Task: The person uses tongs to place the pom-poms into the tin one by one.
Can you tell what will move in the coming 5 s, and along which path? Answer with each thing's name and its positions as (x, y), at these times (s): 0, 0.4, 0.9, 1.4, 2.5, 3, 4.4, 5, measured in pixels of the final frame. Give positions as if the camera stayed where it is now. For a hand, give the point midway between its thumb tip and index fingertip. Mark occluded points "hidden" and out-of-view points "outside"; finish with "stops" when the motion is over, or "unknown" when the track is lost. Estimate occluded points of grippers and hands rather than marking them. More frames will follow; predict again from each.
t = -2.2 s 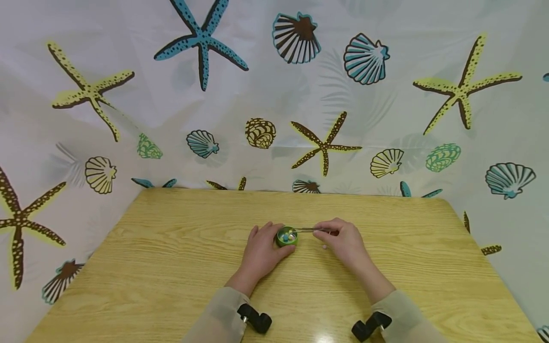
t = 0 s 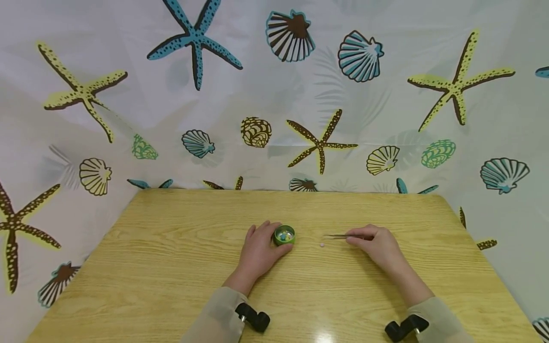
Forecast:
metal tweezers: (347, 236) (347, 238) (347, 240) (348, 240) (338, 230) (323, 224) (309, 226) (321, 224)
small pink pom-pom: (322, 245) (322, 245) (322, 245) (323, 244) (313, 231) (299, 225) (287, 234) hidden
right hand: (324, 230) (325, 232) (324, 234) (325, 234) (318, 224) (303, 218) (293, 220) (302, 218)

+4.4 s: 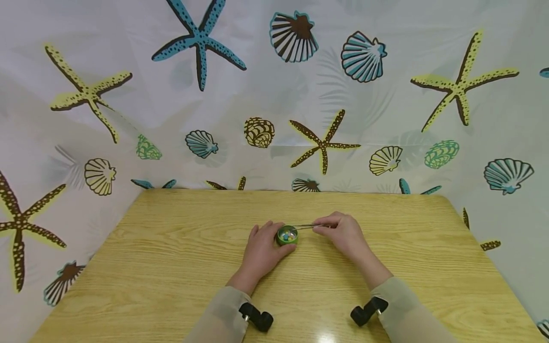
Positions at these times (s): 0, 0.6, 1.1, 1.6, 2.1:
metal tweezers: (312, 226) (323, 224) (345, 223) (367, 224) hidden
right hand: (296, 220) (304, 219) (323, 218) (342, 218) unknown

